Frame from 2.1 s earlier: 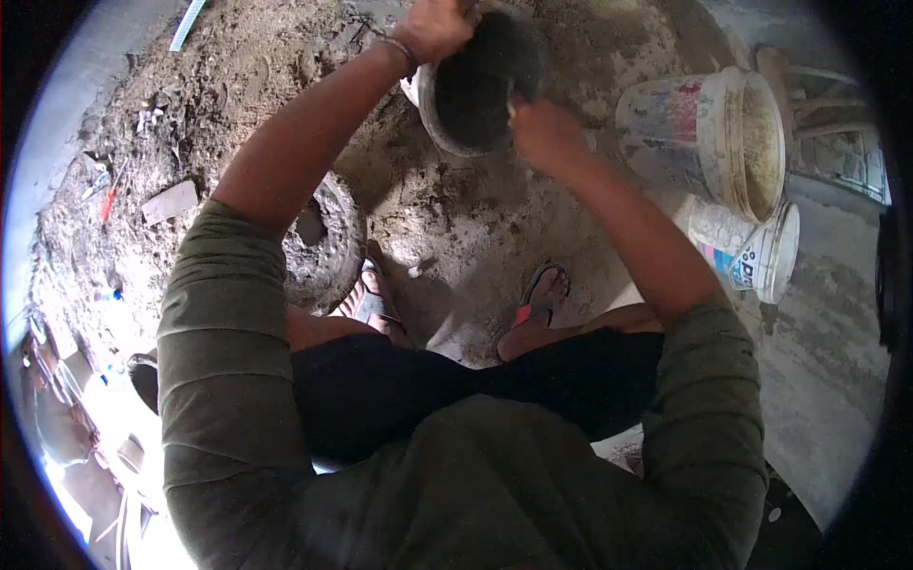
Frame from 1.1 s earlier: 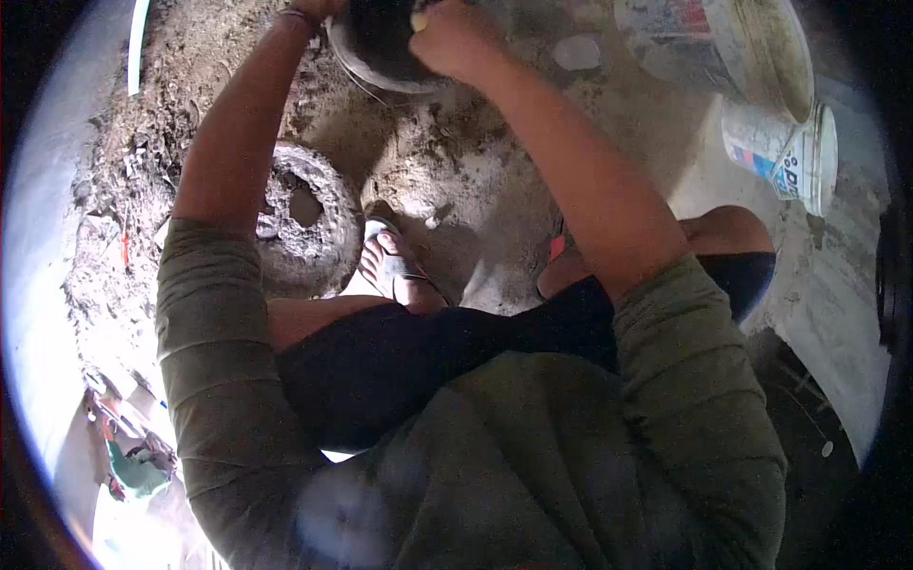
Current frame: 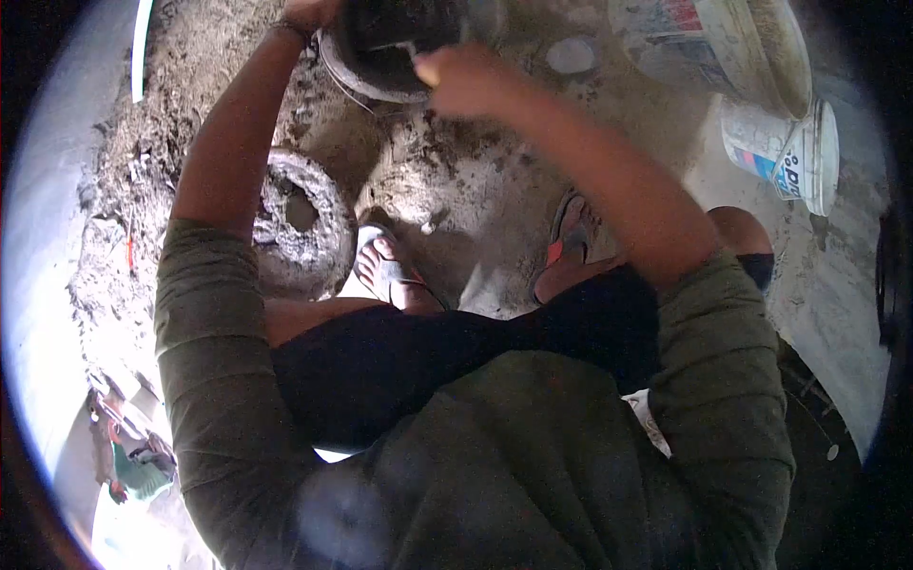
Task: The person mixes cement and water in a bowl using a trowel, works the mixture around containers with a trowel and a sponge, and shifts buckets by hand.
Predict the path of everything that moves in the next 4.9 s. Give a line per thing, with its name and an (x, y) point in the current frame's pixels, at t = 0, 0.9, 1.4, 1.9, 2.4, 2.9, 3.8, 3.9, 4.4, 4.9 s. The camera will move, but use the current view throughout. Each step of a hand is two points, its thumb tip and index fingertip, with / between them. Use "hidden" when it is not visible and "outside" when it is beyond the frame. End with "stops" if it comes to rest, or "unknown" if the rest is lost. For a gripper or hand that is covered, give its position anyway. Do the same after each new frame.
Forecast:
cement-coated gray mixing bowl: (399, 40) (402, 47) (409, 55) (423, 48) (437, 57) (426, 45) (405, 23) (408, 20) (408, 23) (383, 8)
trowel with wooden handle: (411, 51) (439, 52) (448, 21) (463, 69) (492, 28) (468, 21) (431, 13) (432, 14) (421, 27) (525, 29)
right hand: (444, 81)/(434, 66) (495, 66)/(458, 48) (475, 78)/(450, 51) (488, 92)/(471, 69) (505, 89)/(504, 77) unknown

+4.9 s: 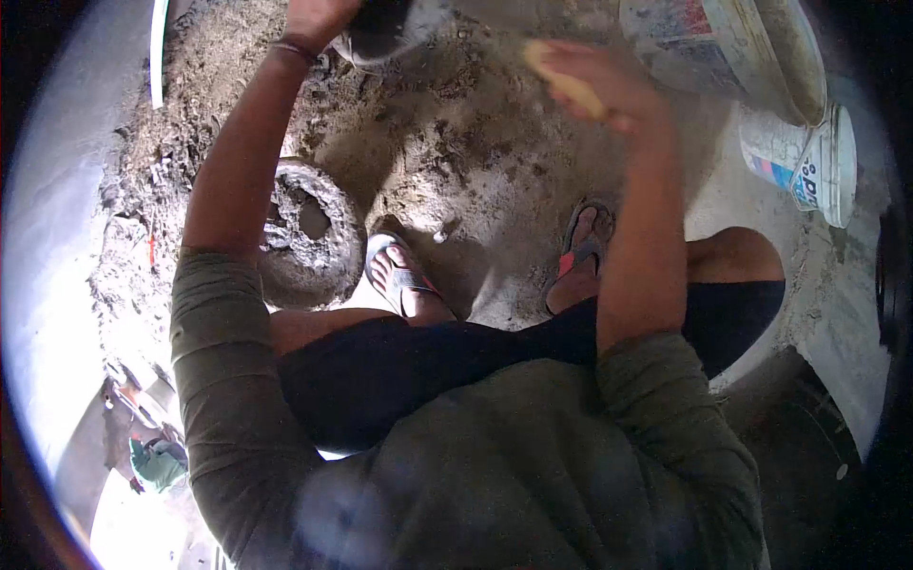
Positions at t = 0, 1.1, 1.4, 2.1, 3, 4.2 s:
cement-coated gray mixing bowl: (385, 23) (344, 29) (346, 31) outside (421, 13) (466, 45)
trowel with wooden handle: (525, 40) outside outside outside outside (546, 51)
left hand: outside (333, 51)/(331, 21) (338, 55)/(336, 27) outside (362, 9)/outside (448, 18)/(434, 5)
right hand: (543, 53)/(537, 50) outside outside outside/(505, 3) outside (535, 79)/(530, 57)

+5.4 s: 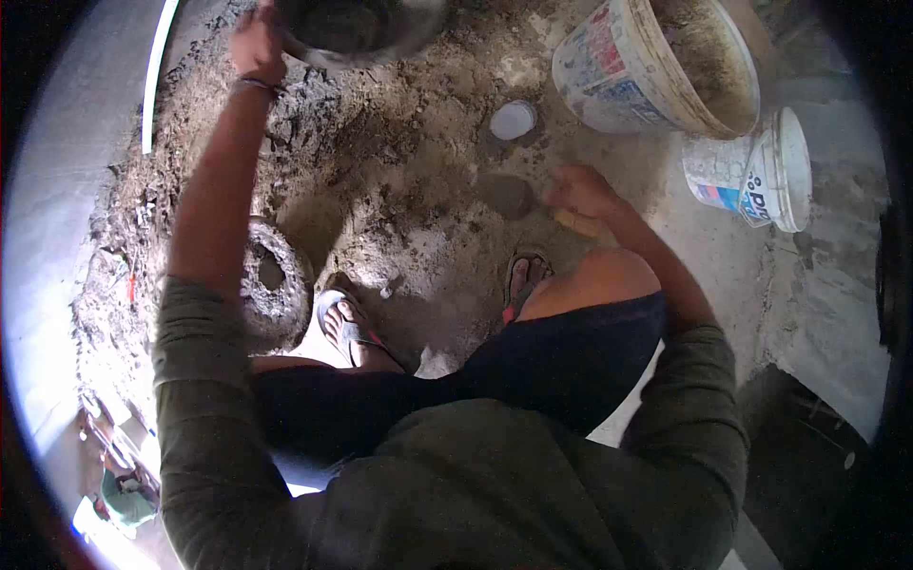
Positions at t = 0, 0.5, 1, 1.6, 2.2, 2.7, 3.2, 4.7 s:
cement-coated gray mixing bowl: (357, 20) (386, 82) (386, 82) (386, 82) (381, 85) (415, 62) (429, 52) (442, 52)
small clear plastic cup: (514, 121) (521, 119) (501, 38) (389, 78) (750, 52) hidden hidden hidden
left hand: (276, 9)/(268, 15) (316, 89)/(289, 83) (397, 60)/(393, 58) (392, 97)/(388, 92) (311, 71)/(298, 69) (353, 74)/(345, 84) (365, 68)/(364, 76) (368, 66)/(368, 91)
right hand: (545, 195)/(549, 157) (511, 128)/(532, 104) (500, 58)/(501, 16) (418, 84)/(389, 51) (759, 38)/(781, 41) (567, 237)/(569, 217) (558, 247)/(559, 223) (665, 91)/(660, 83)

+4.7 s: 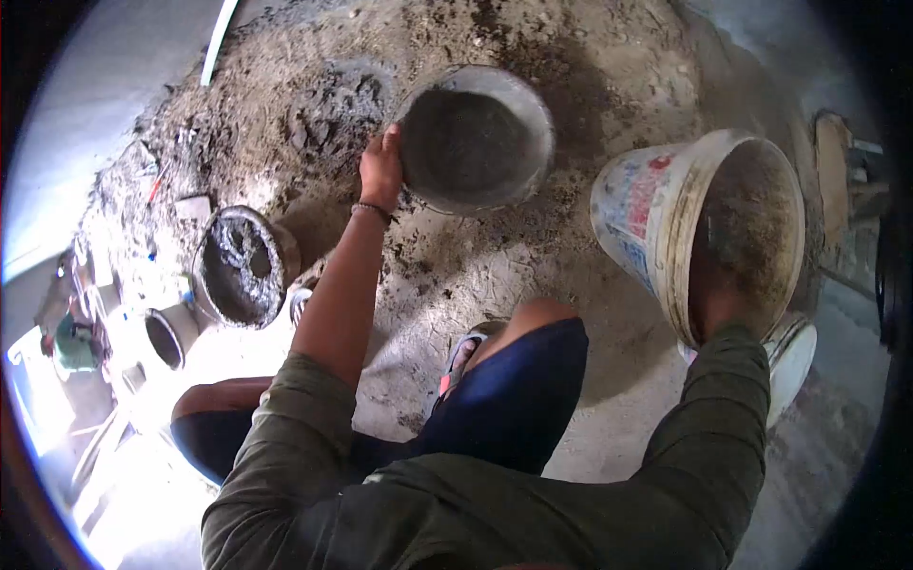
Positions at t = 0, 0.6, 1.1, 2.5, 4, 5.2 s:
cement-coated gray mixing bowl: (472, 140) (492, 126) outside (473, 50) (477, 147) (477, 147)
trowel with wooden handle: hidden hidden (751, 270) (785, 321) (476, 180) (476, 180)
large white paint bucket: (706, 228) (706, 228) (706, 228) (706, 228) (705, 253) (658, 221)
left hand: (398, 125)/(394, 144) (432, 125)/(432, 139) (372, 63)/(377, 51) (388, 34)/(378, 47) (711, 219)/(679, 184) (523, 164)/(537, 206)
right hand: (689, 263)/(691, 249) (700, 270)/(703, 250) (754, 313)/(766, 291) (758, 337)/(763, 338) (793, 319)/(755, 323) (806, 191)/(788, 216)

